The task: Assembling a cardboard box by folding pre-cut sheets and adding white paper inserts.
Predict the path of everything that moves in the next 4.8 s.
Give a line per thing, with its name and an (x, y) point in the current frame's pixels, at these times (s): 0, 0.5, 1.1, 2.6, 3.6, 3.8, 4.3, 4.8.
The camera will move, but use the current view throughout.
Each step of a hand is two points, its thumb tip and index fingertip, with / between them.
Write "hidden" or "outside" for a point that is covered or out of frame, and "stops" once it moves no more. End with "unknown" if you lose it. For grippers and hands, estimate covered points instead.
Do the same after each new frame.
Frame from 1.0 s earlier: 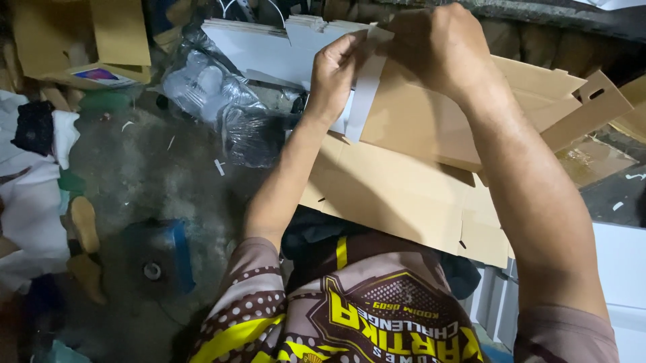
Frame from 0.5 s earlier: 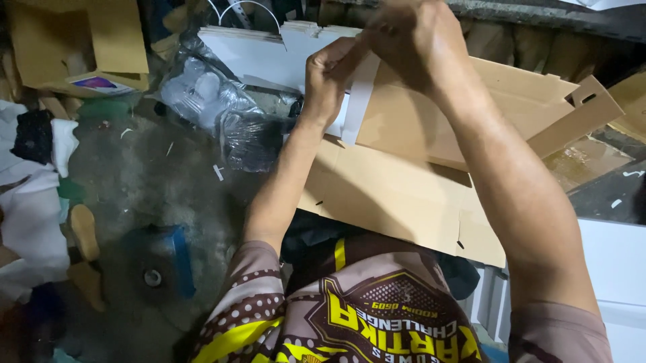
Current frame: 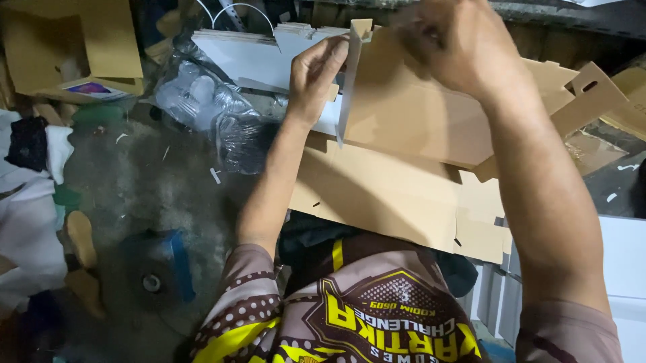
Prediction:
left hand: (346, 52)/(356, 37) (347, 40)/(359, 41) (343, 83)/(341, 82) (354, 68)/(360, 57) (349, 73)/(356, 64) (348, 73)/(356, 66) (350, 72)/(357, 62) (348, 76)/(355, 70)
right hand: (409, 32)/(425, 42) (420, 39)/(405, 34) (556, 127)/(598, 109) (535, 121)/(549, 122) (542, 113)/(537, 120) (555, 109)/(544, 130) (548, 136)/(560, 102) (584, 91)/(559, 110)

